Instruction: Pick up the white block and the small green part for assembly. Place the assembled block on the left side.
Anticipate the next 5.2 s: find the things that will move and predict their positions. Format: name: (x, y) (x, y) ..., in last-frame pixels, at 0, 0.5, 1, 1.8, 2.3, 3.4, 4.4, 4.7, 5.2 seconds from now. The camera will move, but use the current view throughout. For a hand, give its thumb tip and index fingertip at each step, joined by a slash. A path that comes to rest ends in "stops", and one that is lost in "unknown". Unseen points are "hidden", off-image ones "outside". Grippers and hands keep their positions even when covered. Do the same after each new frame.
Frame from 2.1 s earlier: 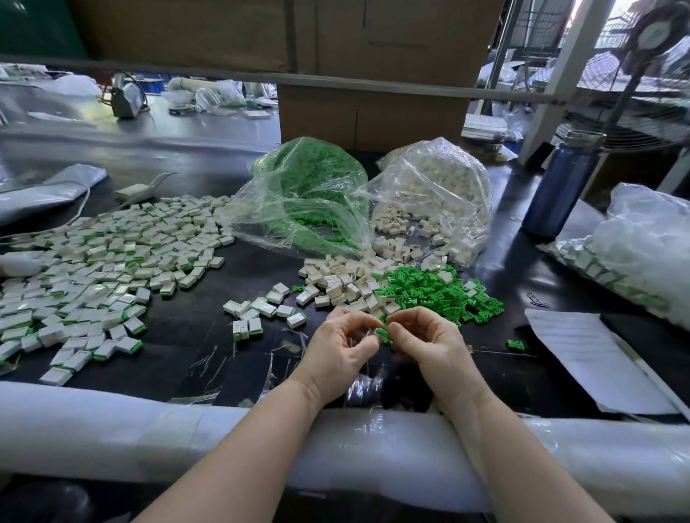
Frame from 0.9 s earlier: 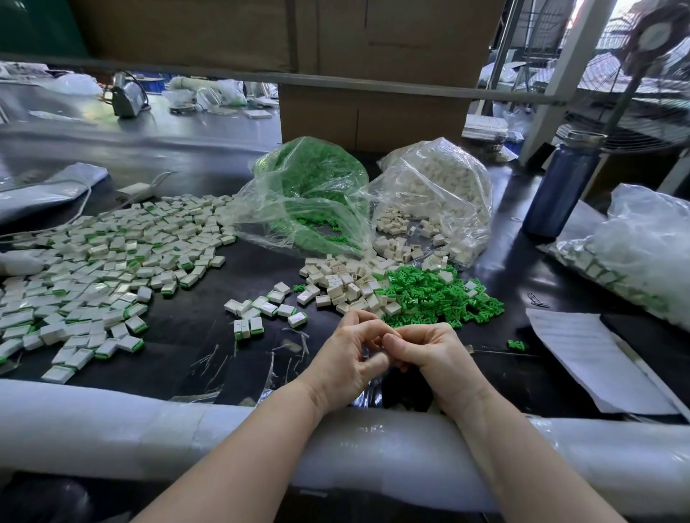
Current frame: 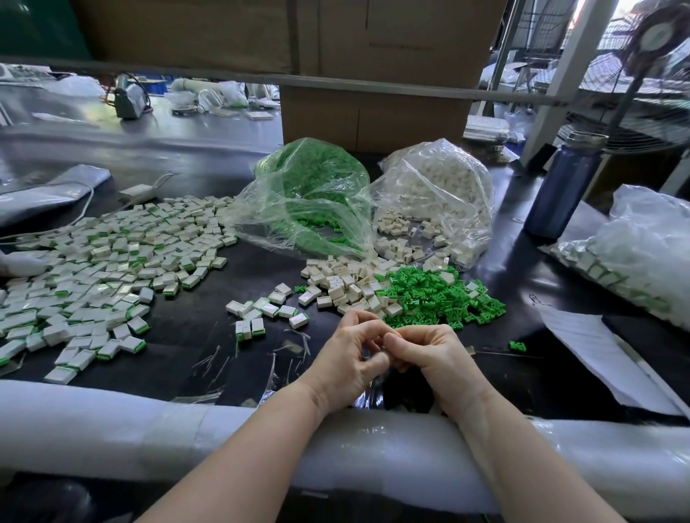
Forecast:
white block with green insert: hidden hidden hidden (377, 330) hidden (307, 322) stops
left hand: (388, 350)/(401, 343) (391, 353)/(402, 343) (390, 339)/(397, 331) (385, 340)/(382, 324) (332, 323)/(326, 303) (373, 330)/(380, 313) (383, 341)/(387, 334) stops
right hand: (381, 342)/(371, 346) (379, 344)/(374, 350) (381, 327)/(370, 335) (387, 328)/(389, 336) (399, 325)/(401, 332) (393, 336)/(398, 332) (385, 335)/(392, 332) stops

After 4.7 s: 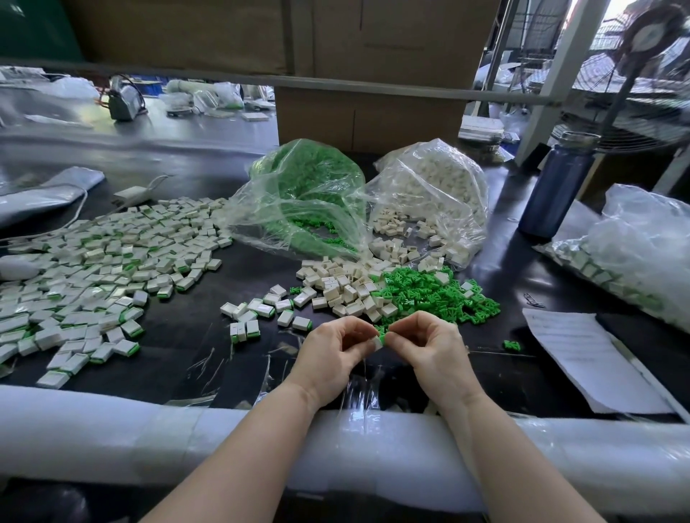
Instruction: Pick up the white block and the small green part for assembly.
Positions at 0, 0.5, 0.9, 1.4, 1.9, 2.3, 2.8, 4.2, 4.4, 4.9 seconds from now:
right hand: (380, 336)/(386, 334) (380, 337)/(383, 336) (377, 344)/(381, 338) (377, 339)/(382, 336) (382, 331)/(381, 336) (378, 335)/(381, 345) (382, 333)/(383, 340) (375, 333)/(381, 340) (376, 332)/(379, 337) (371, 327)/(359, 337)

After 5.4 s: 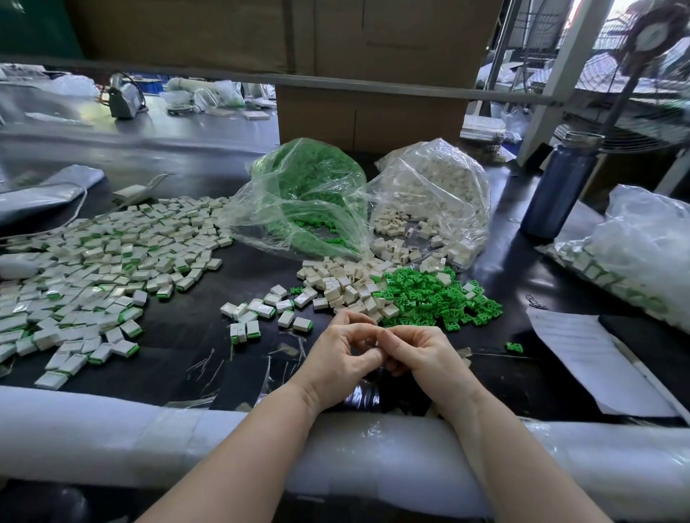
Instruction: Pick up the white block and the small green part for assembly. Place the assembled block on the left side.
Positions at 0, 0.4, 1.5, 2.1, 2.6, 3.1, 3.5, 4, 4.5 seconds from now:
white block: hidden hidden (378, 340) (376, 338) (344, 332) (315, 327) (294, 323) stops
small green part: hidden hidden (381, 340) (378, 339) (349, 334) (321, 329) (300, 326) stops
left hand: (386, 348)/(397, 343) (382, 352)/(395, 346) (387, 344)/(392, 336) (380, 338)/(386, 332) (321, 318)/(314, 297) (342, 322)/(323, 294) (358, 330)/(354, 311) (376, 338)/(378, 318) (368, 333)/(370, 325)
right hand: (375, 333)/(363, 346) (374, 335)/(363, 350) (377, 326)/(368, 336) (384, 328)/(386, 334) (405, 327)/(396, 318) (408, 335)/(389, 291) (393, 331)/(384, 322) (377, 337)/(373, 333) (378, 334)/(365, 330)

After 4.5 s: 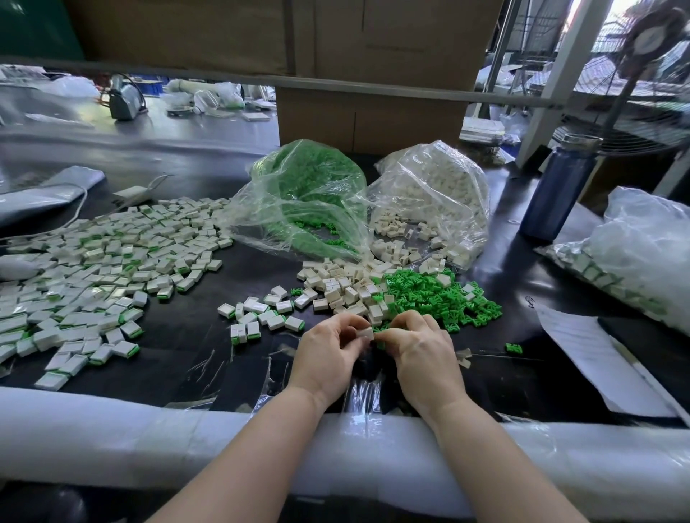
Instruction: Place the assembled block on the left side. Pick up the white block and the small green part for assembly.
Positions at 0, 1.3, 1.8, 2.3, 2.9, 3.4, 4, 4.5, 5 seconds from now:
white block: (364, 334) (376, 343) (378, 353) (377, 354) (374, 340) (376, 346) (377, 339) (379, 350) (378, 338)
left hand: (368, 334)/(370, 326) (377, 339)/(385, 334) (375, 348)/(386, 347) (378, 346)/(387, 343) (377, 336)/(381, 335) (379, 344)/(385, 344) (379, 336)/(385, 340) (378, 344)/(384, 351) (384, 340)/(391, 336)
right hand: (378, 335)/(365, 331) (383, 341)/(379, 336) (379, 355)/(383, 349) (378, 353)/(382, 346) (380, 336)/(381, 342) (380, 340)/(382, 345) (384, 335)/(384, 339) (379, 343)/(382, 353) (379, 335)/(383, 342)

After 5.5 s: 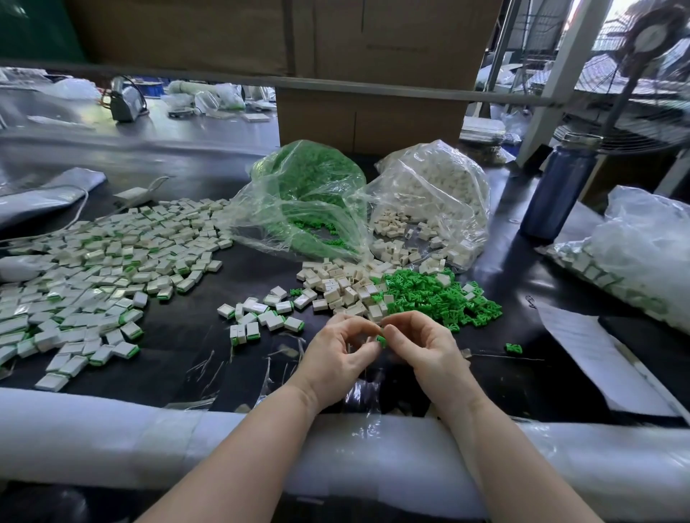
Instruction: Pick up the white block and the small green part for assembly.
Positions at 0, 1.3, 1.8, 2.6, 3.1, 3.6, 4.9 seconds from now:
white block: (376, 339) hidden hidden hidden (375, 336) (377, 337) (277, 317)
small green part: (381, 339) hidden hidden hidden (381, 335) (382, 334) (288, 321)
left hand: (379, 341)/(387, 338) (390, 359)/(394, 355) (386, 358)/(393, 352) (390, 359)/(394, 353) (383, 337)/(386, 333) (383, 336)/(383, 332) (369, 333)/(355, 291)
right hand: (380, 328)/(375, 327) (374, 337)/(366, 354) (373, 335)/(362, 349) (375, 337)/(368, 357) (383, 324)/(368, 331) (380, 334)/(382, 338) (414, 334)/(416, 305)

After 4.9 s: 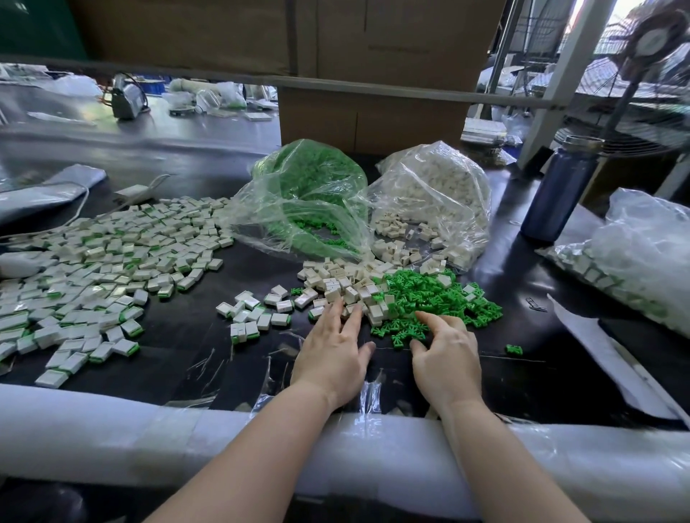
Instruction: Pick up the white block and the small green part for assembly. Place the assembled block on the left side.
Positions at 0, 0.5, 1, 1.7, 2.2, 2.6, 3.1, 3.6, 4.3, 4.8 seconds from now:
left hand: (370, 333)/(356, 291) (373, 333)/(367, 309) (361, 324)/(331, 291) (326, 323)/(284, 298) (317, 305)/(285, 275) (341, 301)/(310, 276) (346, 297)/(315, 271) (375, 321)/(343, 291) (362, 304)/(341, 275) (368, 296)/(358, 264)
right hand: (414, 335)/(416, 306) (405, 339)/(396, 318) (406, 339)/(397, 319) (406, 337)/(398, 319) (406, 337)/(397, 319) (405, 337)/(396, 320) (405, 336)/(397, 319) (404, 336)/(396, 318) (407, 337)/(399, 314) (409, 337)/(397, 313)

